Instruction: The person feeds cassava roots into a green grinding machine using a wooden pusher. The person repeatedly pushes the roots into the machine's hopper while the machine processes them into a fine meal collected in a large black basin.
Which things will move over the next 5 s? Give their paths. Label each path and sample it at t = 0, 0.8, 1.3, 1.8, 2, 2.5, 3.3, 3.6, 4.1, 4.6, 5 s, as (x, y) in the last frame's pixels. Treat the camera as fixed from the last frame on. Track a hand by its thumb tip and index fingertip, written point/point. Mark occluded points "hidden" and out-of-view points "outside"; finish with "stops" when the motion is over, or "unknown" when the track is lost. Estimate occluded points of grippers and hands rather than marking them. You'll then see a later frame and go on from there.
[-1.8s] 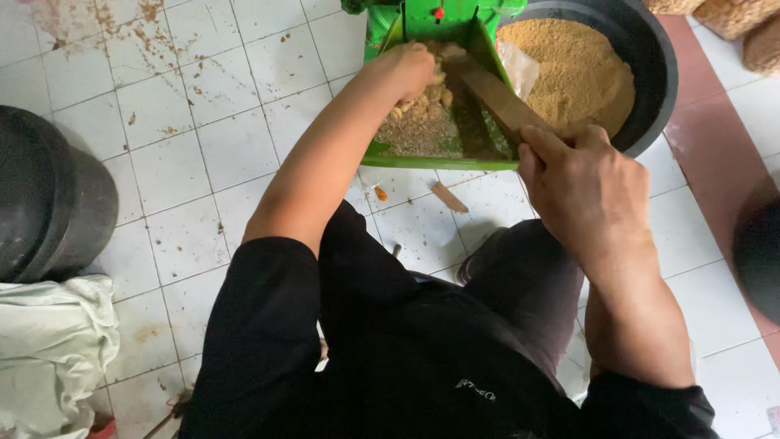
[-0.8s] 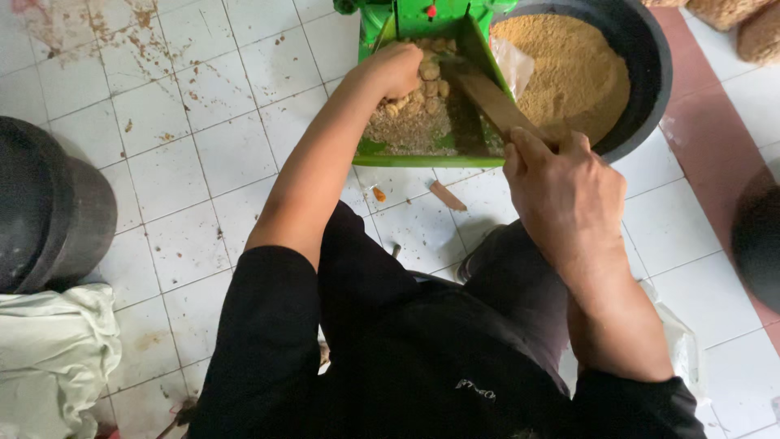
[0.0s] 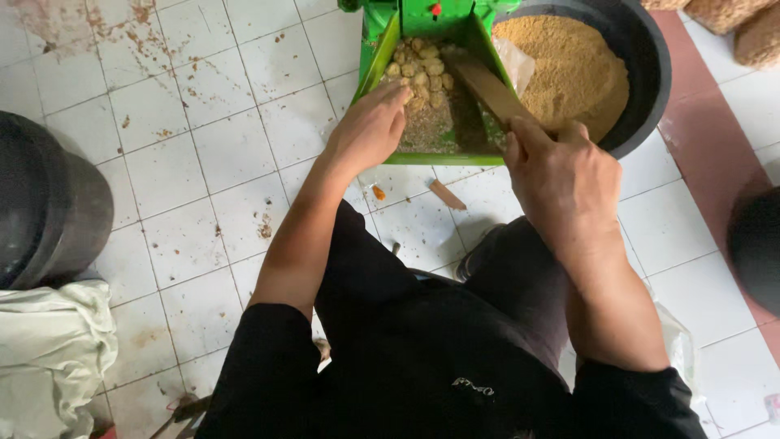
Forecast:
flat wooden pusher stick: (506, 105) (554, 160) (508, 117) (510, 116) (513, 96) (520, 95) (517, 101) (525, 126) (550, 150) (594, 138) (588, 153)
pile of cassava pieces: (419, 71) (419, 71) (418, 60) (420, 58) (415, 57) (417, 59) (421, 58) (428, 72) (448, 68) (438, 70) (459, 74)
left hand: (401, 102)/(405, 79) (367, 119)/(370, 125) (381, 88)/(379, 92) (399, 91)/(398, 97) (399, 93)/(396, 100) (393, 91)/(396, 81) (393, 96)/(400, 79) (384, 82)/(392, 57) (368, 97)/(374, 64) (419, 98)/(424, 93) (422, 81)/(448, 70)
right hand: (510, 127)/(514, 113) (597, 203)/(601, 185) (525, 151)/(533, 143) (521, 147)/(526, 137) (522, 116)/(533, 116) (516, 112)/(532, 111) (540, 152)/(544, 141) (580, 178)/(578, 166) (608, 201)/(606, 189) (698, 234)/(670, 220) (681, 228)/(665, 221)

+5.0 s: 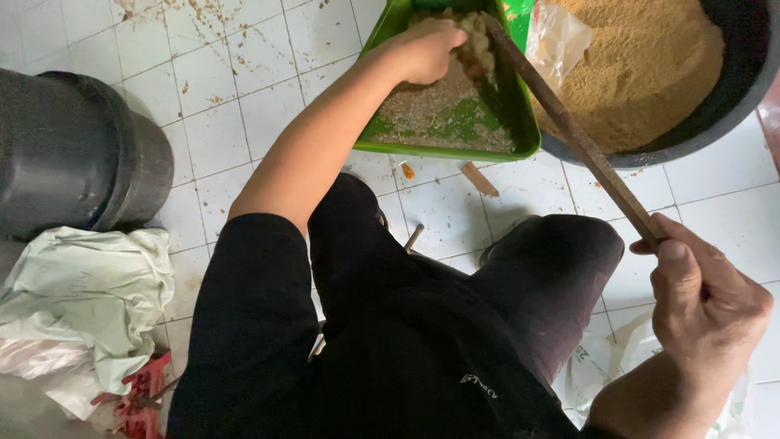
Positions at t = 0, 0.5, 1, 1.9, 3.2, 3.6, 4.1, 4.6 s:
flat wooden pusher stick: (579, 140) (557, 180) (564, 190) (549, 189) (464, 123) (468, 115) (498, 119) (617, 133)
pile of cassava pieces: (470, 44) (458, 41) (481, 59) (435, 40) (435, 40) (398, 30) (424, 55) (424, 55)
left hand: (428, 52)/(459, 39) (380, 119)/(381, 119) (469, 46)/(479, 45) (467, 13)/(465, 18) (277, 283)/(273, 278) (261, 244)/(254, 238) (184, 162)/(139, 149) (148, 153)/(111, 158)
right hand: (674, 237)/(666, 226) (603, 234)/(614, 213) (616, 259)/(627, 227) (612, 266)/(625, 239) (484, 155)/(501, 142) (486, 149)/(497, 139) (489, 159)/(498, 144) (599, 159)/(615, 148)

